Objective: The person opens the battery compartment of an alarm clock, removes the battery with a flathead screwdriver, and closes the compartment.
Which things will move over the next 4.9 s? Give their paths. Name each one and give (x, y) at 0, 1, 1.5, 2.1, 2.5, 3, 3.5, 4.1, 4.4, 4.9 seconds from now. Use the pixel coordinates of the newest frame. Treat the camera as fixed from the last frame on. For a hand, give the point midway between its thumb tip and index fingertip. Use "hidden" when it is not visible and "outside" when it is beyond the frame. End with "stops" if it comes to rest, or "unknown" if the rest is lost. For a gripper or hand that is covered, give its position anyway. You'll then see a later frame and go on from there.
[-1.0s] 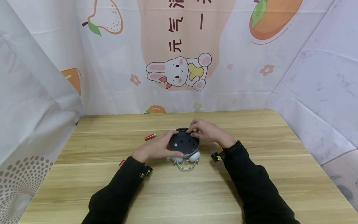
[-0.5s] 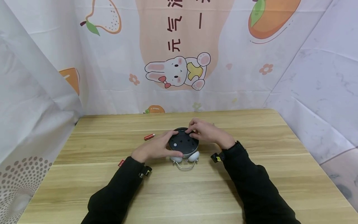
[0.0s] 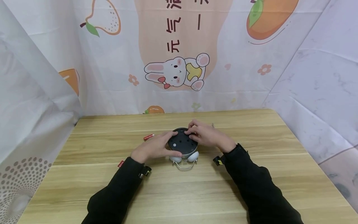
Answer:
left hand: (183, 144) (180, 143) (178, 147) (180, 149) (181, 152) (182, 152) (181, 152) (181, 151) (181, 150) (181, 147)
right hand: (190, 136) (195, 135) (193, 141) stops

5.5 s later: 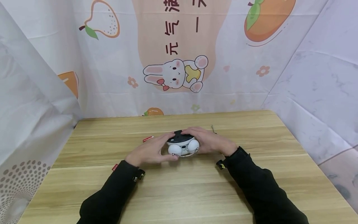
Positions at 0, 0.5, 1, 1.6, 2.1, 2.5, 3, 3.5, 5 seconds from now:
left hand: (180, 146) (180, 145) (179, 144) (179, 145) (178, 138) (177, 137) (176, 134) (173, 131) (177, 142)
right hand: (189, 145) (189, 145) (190, 143) (189, 141) (187, 136) (187, 134) (190, 133) (188, 133) (189, 140)

